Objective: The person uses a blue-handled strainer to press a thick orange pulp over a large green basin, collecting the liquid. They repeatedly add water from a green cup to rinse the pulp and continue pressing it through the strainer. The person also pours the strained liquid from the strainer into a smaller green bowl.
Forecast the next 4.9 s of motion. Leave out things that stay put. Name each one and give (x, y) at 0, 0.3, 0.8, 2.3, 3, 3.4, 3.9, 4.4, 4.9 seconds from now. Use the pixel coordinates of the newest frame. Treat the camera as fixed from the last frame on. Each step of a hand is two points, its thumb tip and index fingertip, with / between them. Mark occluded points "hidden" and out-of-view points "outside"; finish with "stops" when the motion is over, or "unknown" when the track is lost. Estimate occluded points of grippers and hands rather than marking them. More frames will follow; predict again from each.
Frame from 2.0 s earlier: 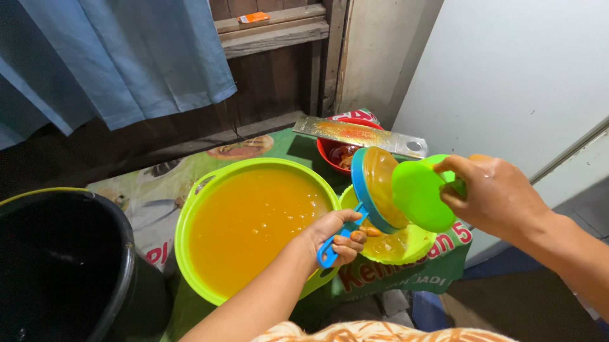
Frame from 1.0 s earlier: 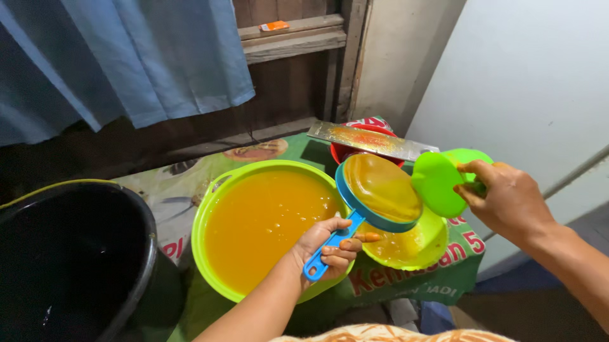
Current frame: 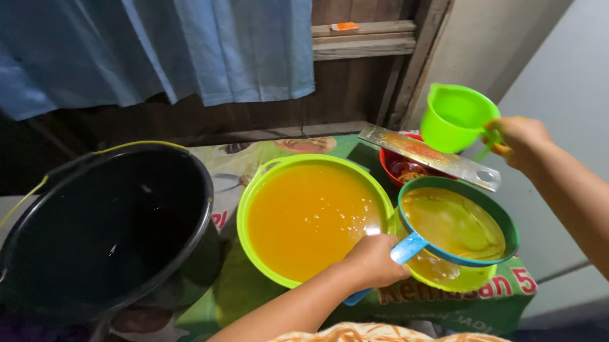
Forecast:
blue-handled strainer: (452, 224) (451, 212) (430, 189) (325, 188) (315, 190) (306, 190) (302, 188) (301, 182) (297, 179)
green plastic cup with handle: (457, 119) (483, 144) (480, 142) (456, 149) stops
small lime-green bowl: (445, 266) (445, 266) (445, 266) (486, 212) (384, 135) (344, 122) (323, 107) (263, 112) (266, 125)
left hand: (404, 271)/(394, 264) (402, 268)/(394, 256) (389, 249)/(382, 241) (310, 250)/(301, 238) (298, 255)/(292, 242) (290, 253)/(283, 243) (289, 250)/(279, 242) (286, 246)/(282, 239) (283, 242)/(277, 236)
right hand: (489, 120)/(488, 121) (493, 144)/(492, 147) (484, 148)/(480, 153) (529, 235)/(526, 244) (443, 145)/(443, 150) (417, 131)/(409, 130) (405, 114)/(400, 96) (371, 99)/(379, 74) (377, 131)/(378, 91)

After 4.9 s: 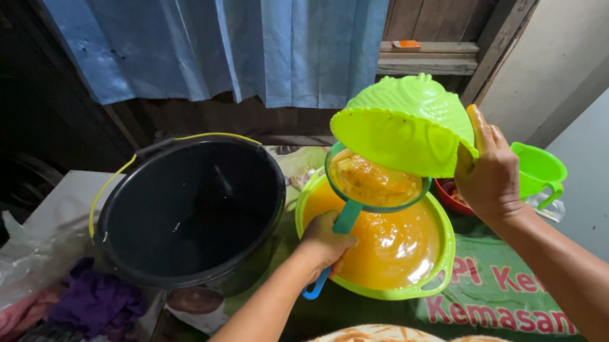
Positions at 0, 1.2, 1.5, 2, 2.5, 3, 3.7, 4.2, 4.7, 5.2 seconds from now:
blue-handled strainer: (374, 182) (381, 188) (386, 188) (389, 187) (384, 189) (383, 190) (385, 188) (384, 187) (387, 194) (388, 205)
small lime-green bowl: (404, 125) (517, 279) (511, 277) (504, 276) stops
left hand: (355, 241)/(348, 235) (361, 247)/(352, 237) (366, 248)/(357, 236) (369, 250)/(361, 241) (367, 251)/(357, 241) (364, 253)/(358, 241) (363, 250)/(357, 239) (362, 252)/(357, 239) (365, 259)/(359, 248) (368, 269)/(360, 257)
right hand: (464, 145)/(474, 108) (520, 310)/(505, 309) (526, 272)/(525, 275) (386, 183)/(381, 171) (381, 197)/(372, 190) (394, 196)/(377, 194) (378, 199)/(363, 195) (375, 212)/(377, 206) (375, 218)/(371, 212) (379, 227)/(373, 222)

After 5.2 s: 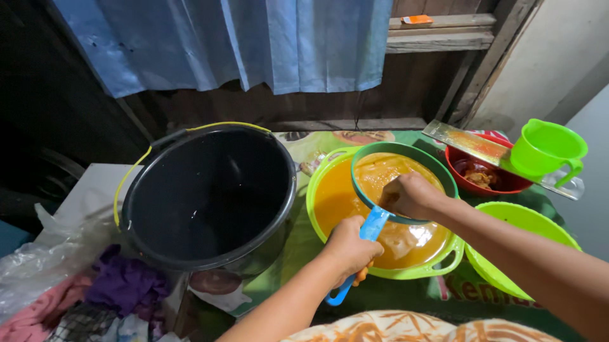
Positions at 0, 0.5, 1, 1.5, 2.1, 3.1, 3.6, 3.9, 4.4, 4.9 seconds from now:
blue-handled strainer: (399, 187) (395, 188) (398, 185) (404, 182) (406, 173) (433, 151) (432, 152) (409, 184) (416, 192) (394, 208)
left hand: (379, 249)/(371, 239) (377, 251)/(368, 240) (381, 248)/(372, 240) (380, 251)/(374, 242) (388, 240)/(379, 234) (447, 223)/(438, 215) (358, 253)/(327, 218) (347, 264)/(315, 217) (343, 262)/(306, 213) (343, 263)/(307, 214)
right hand: (390, 209)/(384, 204) (391, 212)/(383, 207) (393, 207)/(385, 205) (394, 205)/(389, 199) (508, 139)/(499, 138) (430, 198)/(416, 208) (476, 186)/(476, 180) (456, 204)/(455, 200) (442, 214)/(444, 222) (416, 230)/(412, 237)

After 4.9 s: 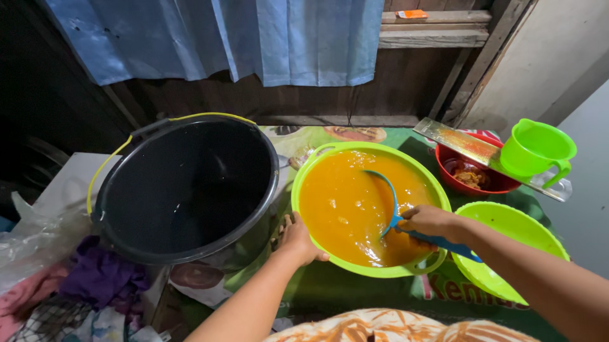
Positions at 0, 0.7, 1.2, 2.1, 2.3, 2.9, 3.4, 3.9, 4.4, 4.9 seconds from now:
blue-handled strainer: (379, 204) (351, 209) (353, 206) (369, 193) (369, 188) (377, 182) (382, 180) (383, 179) (381, 176) (384, 170)
left hand: (327, 259)/(292, 209) (327, 259)/(290, 209) (327, 261)/(291, 211) (326, 256)/(291, 206) (326, 256)/(290, 206) (326, 257)/(290, 207) (323, 254)/(288, 207) (324, 255)/(298, 212) (324, 256)/(307, 216) (324, 253)/(300, 213)
right hand: (399, 226)/(396, 233) (389, 227)/(384, 237) (400, 231)/(391, 238) (402, 233)/(393, 242) (403, 229)/(396, 236) (413, 219)/(403, 228) (420, 218)/(410, 225) (422, 217)/(411, 226) (421, 212)/(410, 220) (420, 209)/(408, 218)

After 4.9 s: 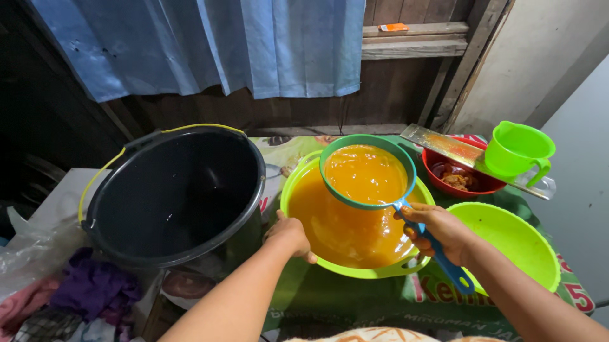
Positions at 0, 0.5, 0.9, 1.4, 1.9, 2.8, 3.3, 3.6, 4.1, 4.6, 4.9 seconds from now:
blue-handled strainer: (369, 175) (363, 176) (366, 175) (367, 176) (359, 177) (373, 188) (373, 185) stops
left hand: (315, 260)/(291, 221) (316, 262)/(290, 223) (316, 263)/(291, 222) (316, 256)/(299, 227) (383, 209)/(380, 213) (369, 220)/(376, 225) (365, 217)/(373, 224) (360, 215)/(367, 220) stops
right hand: (405, 211)/(396, 221) (405, 211)/(397, 220) (406, 211)/(397, 219) (403, 211)/(393, 220) (377, 223)/(370, 229) (379, 185)/(365, 174) (372, 185)/(359, 174) (383, 199)/(371, 198) (386, 198)/(375, 198) (388, 187)/(376, 190) (370, 203)/(357, 201)

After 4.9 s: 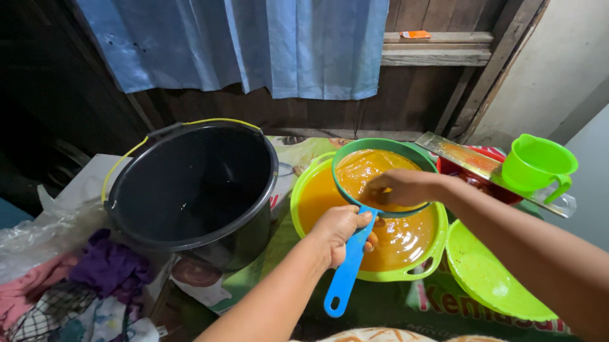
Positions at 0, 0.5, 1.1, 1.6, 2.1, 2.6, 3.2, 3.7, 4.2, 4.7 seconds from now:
blue-handled strainer: (383, 182) (383, 181) (388, 178) (383, 178) (358, 168) (380, 168) (395, 171) (398, 161) (482, 175) (517, 227)
left hand: (370, 213)/(376, 218) (370, 212)/(377, 217) (374, 211)/(380, 215) (372, 211)/(376, 215) (378, 208)/(378, 207) (341, 235)/(326, 225) (338, 263)/(307, 212) (336, 265)/(307, 212) stops
right hand: (381, 205)/(368, 201) (399, 194)/(387, 196) (382, 185)/(365, 178) (399, 194)/(372, 197) (384, 223)/(378, 227) (411, 228)/(402, 223) (419, 232)/(414, 230) (422, 227)/(425, 221) (496, 258)/(492, 247) (525, 316)/(537, 288)

